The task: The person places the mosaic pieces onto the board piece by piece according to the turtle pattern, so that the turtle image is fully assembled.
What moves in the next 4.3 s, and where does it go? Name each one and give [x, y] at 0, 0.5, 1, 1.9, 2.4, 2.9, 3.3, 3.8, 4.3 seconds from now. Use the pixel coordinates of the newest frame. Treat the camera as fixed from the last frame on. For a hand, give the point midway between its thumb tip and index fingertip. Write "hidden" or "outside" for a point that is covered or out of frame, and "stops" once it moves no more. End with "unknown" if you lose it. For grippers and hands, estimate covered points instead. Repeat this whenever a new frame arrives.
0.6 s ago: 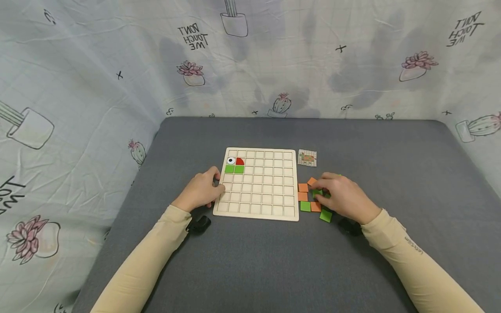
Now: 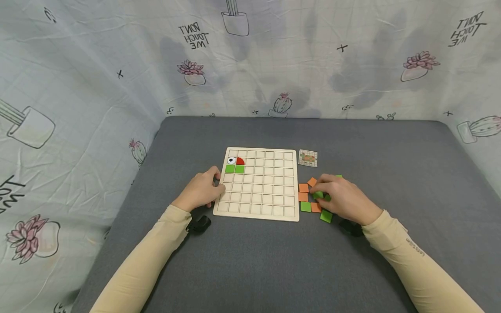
green square tile: [319, 195] [309, 193] [282, 185] [246, 174] [242, 174] [238, 175] [240, 177] stops
right hand: [313, 199] [302, 198] [277, 190] [240, 177] [235, 177] [232, 178] [234, 181] [235, 182] [252, 183]

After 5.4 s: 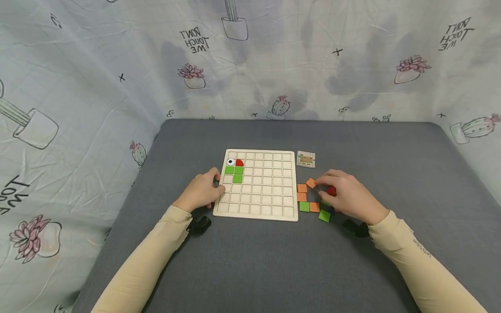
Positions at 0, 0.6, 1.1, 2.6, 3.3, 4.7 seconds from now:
red quarter-circle tile: [352, 193] [352, 193] [353, 193] [322, 191] [269, 188] [239, 186]
right hand: [316, 190] [346, 193] [348, 196] [316, 196] [264, 193] [230, 188]

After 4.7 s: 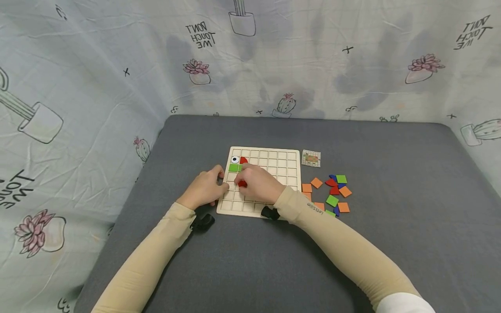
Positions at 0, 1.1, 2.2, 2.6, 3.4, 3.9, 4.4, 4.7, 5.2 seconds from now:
orange square tile: [316, 183] [316, 183] [316, 183] [316, 183] [315, 182] [310, 180] [278, 177] [262, 173] [254, 171]
right hand: [234, 186] [239, 189] [292, 183] [311, 180] [310, 185] [304, 184] [272, 182] [256, 179] [248, 177]

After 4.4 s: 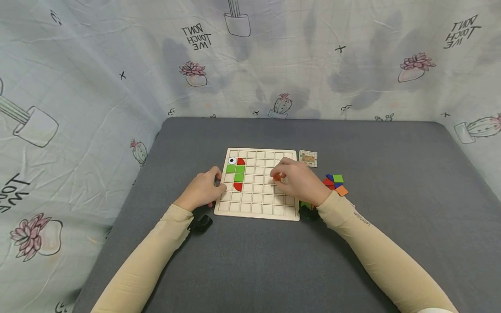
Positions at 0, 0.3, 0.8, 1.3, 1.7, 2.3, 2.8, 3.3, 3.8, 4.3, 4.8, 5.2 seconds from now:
orange square tile: [277, 177] [261, 173] [253, 172] [251, 176] stops
right hand: [272, 182] [256, 179] [248, 177] [245, 179] [248, 183] [254, 180] [280, 179] [300, 184] [303, 187] [304, 188] [305, 189] [308, 192]

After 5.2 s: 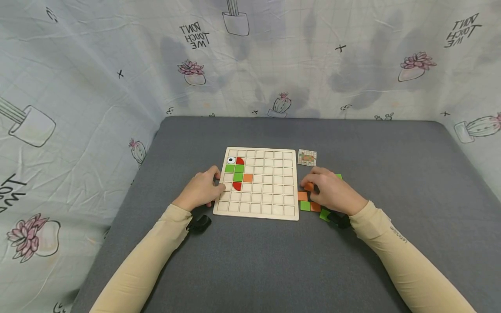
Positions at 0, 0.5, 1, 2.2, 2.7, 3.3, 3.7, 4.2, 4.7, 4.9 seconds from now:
orange square tile: [308, 186] [297, 180] [261, 181] [246, 185] stops
right hand: [306, 192] [293, 186] [260, 186] [243, 188] [246, 190] [248, 189] [269, 184] [299, 186] [298, 194] [296, 196]

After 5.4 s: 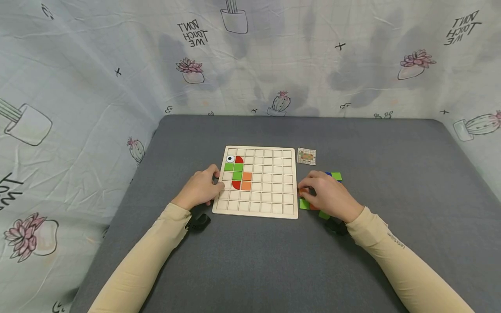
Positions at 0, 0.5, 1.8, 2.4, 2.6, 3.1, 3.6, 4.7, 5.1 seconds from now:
orange square tile: [303, 192] [305, 191] [260, 173] [258, 175] stops
right hand: [298, 194] [298, 195] [256, 178] [252, 179] [256, 182] [256, 181] [278, 179] [335, 174] [337, 177]

